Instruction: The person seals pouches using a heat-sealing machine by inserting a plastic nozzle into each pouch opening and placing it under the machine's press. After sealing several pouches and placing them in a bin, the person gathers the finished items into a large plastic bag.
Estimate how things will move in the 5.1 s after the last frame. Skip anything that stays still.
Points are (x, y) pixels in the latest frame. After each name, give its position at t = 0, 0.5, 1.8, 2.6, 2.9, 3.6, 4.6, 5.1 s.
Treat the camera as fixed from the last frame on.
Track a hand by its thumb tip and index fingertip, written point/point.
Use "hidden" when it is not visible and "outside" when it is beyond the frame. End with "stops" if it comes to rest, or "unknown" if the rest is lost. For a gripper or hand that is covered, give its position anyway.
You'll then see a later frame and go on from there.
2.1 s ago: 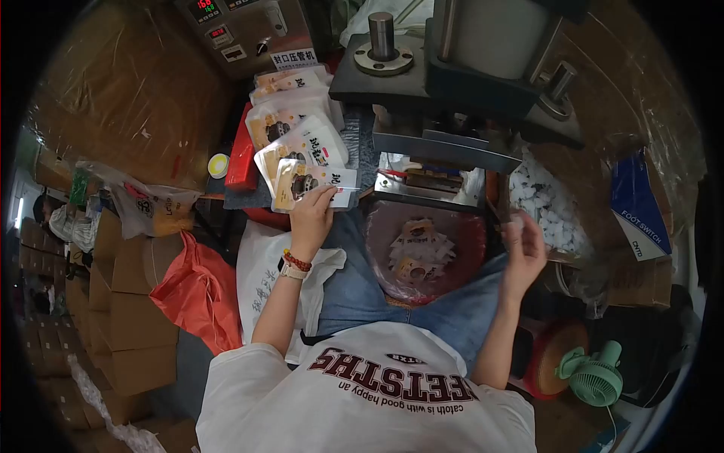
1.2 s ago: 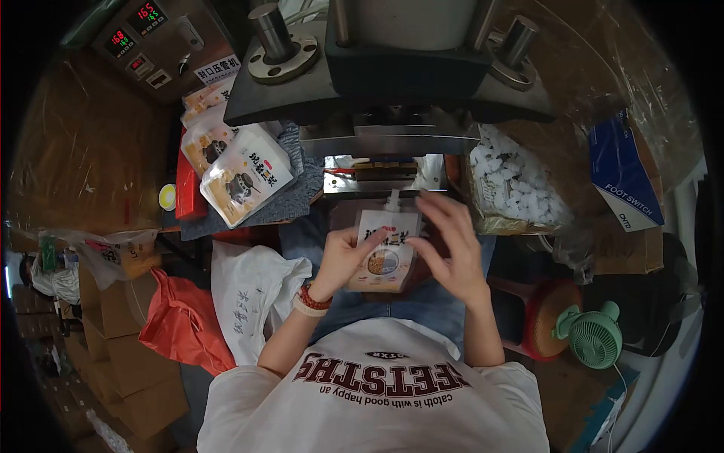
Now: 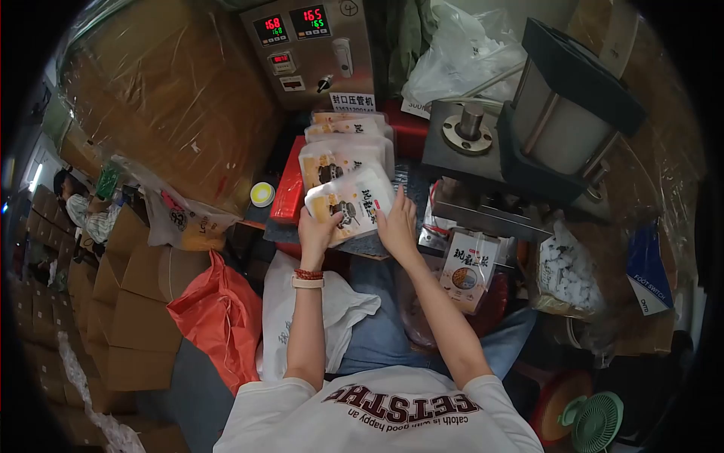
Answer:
stack of printed pouches: (351, 204) (345, 171) (345, 177) (345, 177) (345, 177) (350, 182) (346, 198) (346, 198)
green tarp: (402, 40) (402, 40) outside outside (321, 17) hidden hidden hidden
printed pouch: hidden hidden hidden hidden hidden hidden (361, 247) (404, 263)
left hand: (340, 213)/(318, 202) (331, 162)/(293, 143) outside outside (252, 43)/(225, 36) (336, 160)/(313, 145) (370, 266)/(372, 241) (382, 281)/(395, 267)
right hand: (379, 212)/(399, 185) (363, 185)/(401, 164) (370, 191)/(392, 170) (369, 189)/(392, 169) (369, 190)/(393, 169) (380, 196)/(392, 182) (549, 263)/(555, 254) (474, 310)/(477, 298)

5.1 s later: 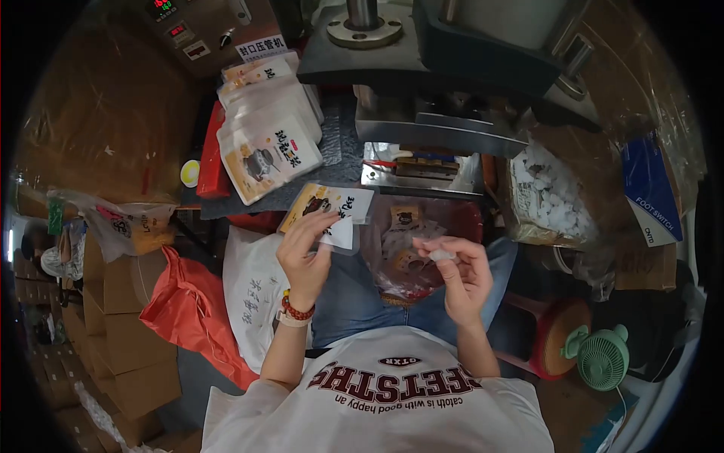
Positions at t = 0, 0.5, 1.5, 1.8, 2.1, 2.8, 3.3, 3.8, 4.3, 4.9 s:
printed pouch: (326, 214) (423, 246) (435, 198) hidden hidden hidden hidden hidden hidden hidden
printed pouch: hidden hidden (322, 202) (360, 224) (382, 218) (434, 202) (431, 200) hidden hidden hidden
printed pouch: hidden hidden hidden hidden hidden hidden (299, 183) (410, 225) (442, 189) (438, 187)
white plastic nozzle: (441, 255) (425, 207) hidden hidden hidden hidden hidden hidden hidden hidden
white plastic nozzle: hidden hidden (460, 229) (413, 235) (432, 234) hidden hidden hidden hidden hidden
white plastic nozzle: hidden hidden hidden hidden hidden hidden (525, 194) (431, 225) hidden hidden
left hand: (321, 237)/(332, 218) (399, 245)/(402, 245) (321, 228)/(329, 207) (353, 252)/(375, 232) (370, 250)/(394, 228) (419, 179)/(422, 183) (312, 222)/(319, 199) (404, 241)/(408, 228) (424, 174)/(426, 175) (312, 231)/(324, 205)
right hand: (436, 257)/(437, 240) (449, 240)/(462, 204) (448, 236)/(459, 212) (422, 247)/(420, 226) (445, 256)/(449, 225) (518, 190)/(518, 174) (521, 202)/(531, 184) (433, 238)/(444, 191) (524, 184)/(530, 169) (491, 214)/(493, 191)

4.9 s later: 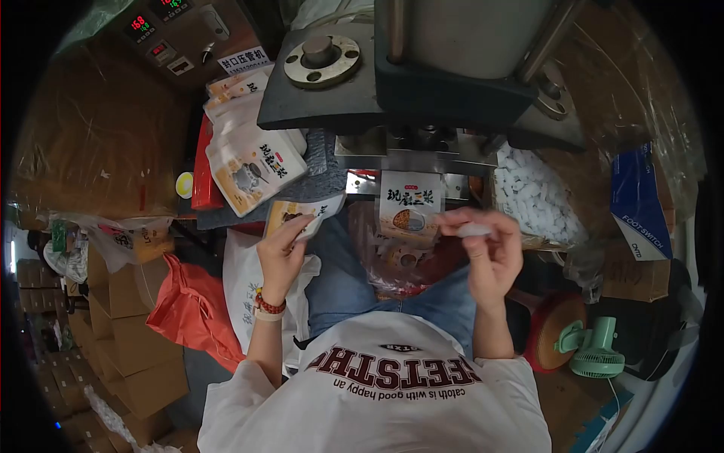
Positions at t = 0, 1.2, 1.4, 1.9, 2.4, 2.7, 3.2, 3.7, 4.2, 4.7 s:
printed pouch: (303, 217) (412, 212) (412, 212) hidden hidden hidden hidden hidden hidden hidden
printed pouch: hidden (286, 189) (305, 211) (407, 243) (411, 212) (411, 212) hidden hidden hidden hidden
printed pouch: hidden hidden hidden hidden hidden (285, 203) (325, 215) (353, 226) (359, 231) (408, 235)
white plastic nozzle: hidden (515, 205) (466, 237) (414, 193) hidden hidden hidden hidden hidden hidden
white plastic nozzle: hidden hidden hidden hidden hidden (493, 198) (386, 236) (428, 240) (423, 240) (415, 185)
left hand: (300, 242)/(310, 217) (318, 221)/(292, 185) (302, 235)/(312, 213) (394, 232)/(393, 235) (359, 181)/(344, 167) (310, 225)/(306, 199) (333, 250)/(347, 228) (362, 255)/(377, 236) (366, 258)/(382, 239) (405, 217)/(408, 217)
right hand: (462, 235)/(465, 212) (514, 206)/(525, 186) (453, 247)/(464, 220) (459, 221)/(471, 196) (508, 198)/(510, 186) (500, 210)/(511, 201) (402, 264)/(390, 240) (436, 265)/(437, 246) (435, 269)/(429, 251) (496, 215)/(513, 191)

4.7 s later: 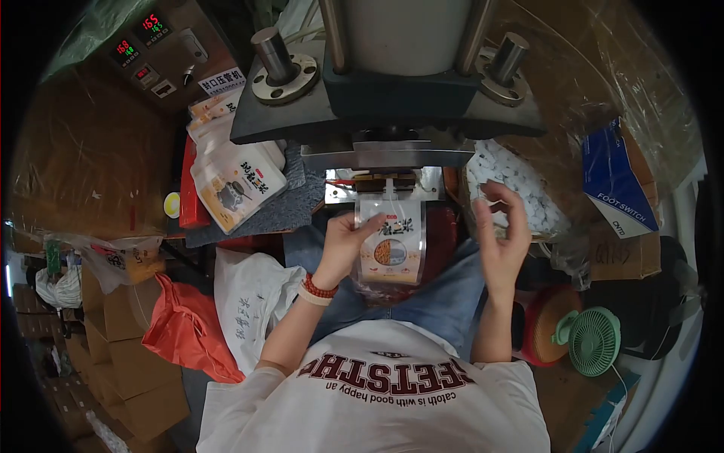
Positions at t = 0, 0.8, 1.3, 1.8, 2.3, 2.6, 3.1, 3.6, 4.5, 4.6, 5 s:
stack of printed pouches: (238, 186) (238, 186) (238, 186) (239, 173) (233, 180) (218, 171) (241, 174) (250, 187) stops
printed pouch: (390, 240) (372, 239) (372, 239) (372, 239) (372, 239) (372, 239) (372, 239) (372, 239) hidden hidden hidden
printed pouch: hidden (269, 223) (232, 196) hidden hidden hidden hidden hidden hidden hidden hidden
printed pouch: hidden hidden hidden hidden hidden hidden hidden (262, 193) (374, 253) (384, 241) (387, 228)
white plastic nozzle: hidden hidden hidden hidden hidden hidden hidden (472, 234) (392, 208) (386, 185) hidden
left hand: (382, 221)/(385, 221) (283, 241)/(284, 215) (262, 214)/(253, 188) (252, 188)/(221, 146) (246, 203)/(241, 184) (215, 190)/(210, 175) (271, 169)/(246, 143) (307, 223)/(283, 192) (375, 242)/(377, 240) (380, 223)/(384, 227) (368, 198)/(372, 198)
right hand: (468, 209)/(483, 184) (490, 196)/(486, 178) (479, 205)/(480, 192) (482, 200)/(483, 183) (483, 199)/(484, 182) (481, 199)/(483, 182) (483, 196)/(487, 182) (467, 236)/(473, 220) (409, 226)/(420, 196) (455, 207)/(470, 184) (480, 196)/(479, 185)

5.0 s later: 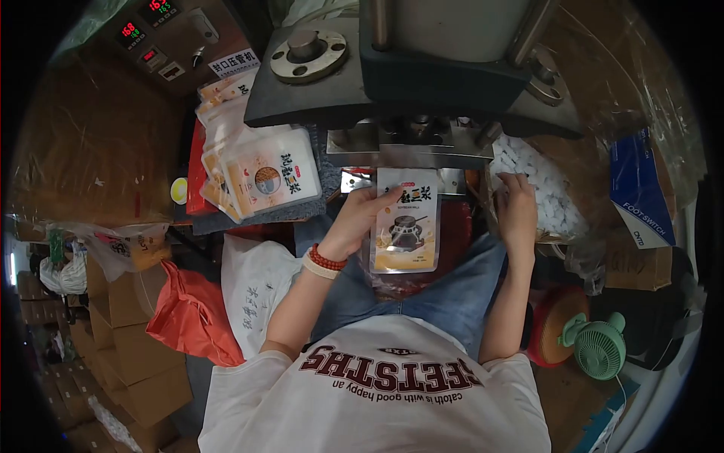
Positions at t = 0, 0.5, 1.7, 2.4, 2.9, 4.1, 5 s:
printed pouch: (271, 173) (288, 211) (403, 214) (403, 214) hidden hidden hidden
printed pouch: hidden hidden (269, 175) (366, 271) (407, 223) hidden hidden
printed pouch: hidden hidden hidden (276, 177) (276, 177) (385, 239) (410, 223)
left hand: (388, 189)/(391, 189) (293, 232)/(301, 207) (361, 191)/(330, 163) (369, 263)/(381, 249) (404, 187)/(408, 186) (365, 246)/(384, 223) (388, 194)/(376, 182)
right hand: (501, 192)/(501, 181) (514, 183)/(514, 172) (500, 185)/(503, 170) (400, 274)/(403, 248) (507, 190)/(512, 175) (441, 257)/(430, 232) (502, 187)/(505, 175)

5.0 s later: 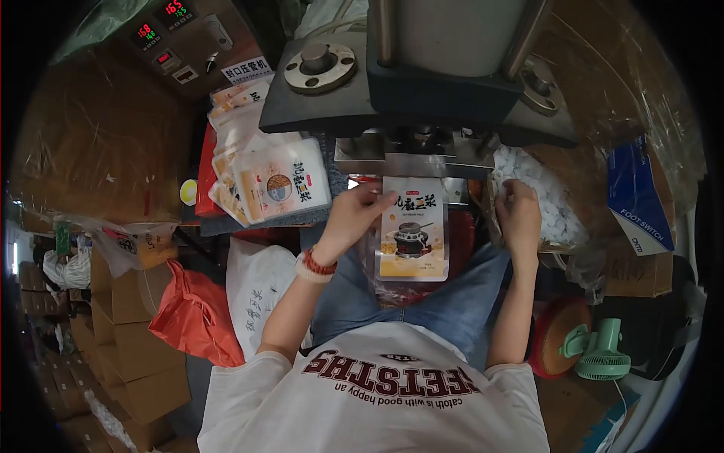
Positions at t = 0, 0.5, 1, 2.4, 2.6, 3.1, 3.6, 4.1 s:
printed pouch: (283, 181) (319, 223) (387, 247) (404, 241) (404, 241) hidden hidden hidden
printed pouch: hidden hidden (288, 184) (303, 216) (314, 227) (354, 239) (386, 258) (410, 228)
white plastic nozzle: hidden (439, 227) (436, 248) hidden (407, 211) hidden hidden hidden
white plastic nozzle: hidden hidden hidden hidden hidden (481, 225) (415, 253) hidden
left hand: (393, 202)/(381, 190) (317, 243)/(330, 220) (387, 251)/(397, 233) (308, 235)/(317, 213) (316, 245)/(327, 222) (350, 255)/(366, 235) (395, 265)/(400, 254) (408, 197)/(412, 199)
right hand: (503, 197)/(507, 185) (435, 242)/(439, 216) (442, 256)/(441, 239) (508, 209)/(506, 200) (510, 214)/(506, 204) (492, 229)/(498, 226) (430, 261)/(425, 250) (526, 199)/(531, 190)

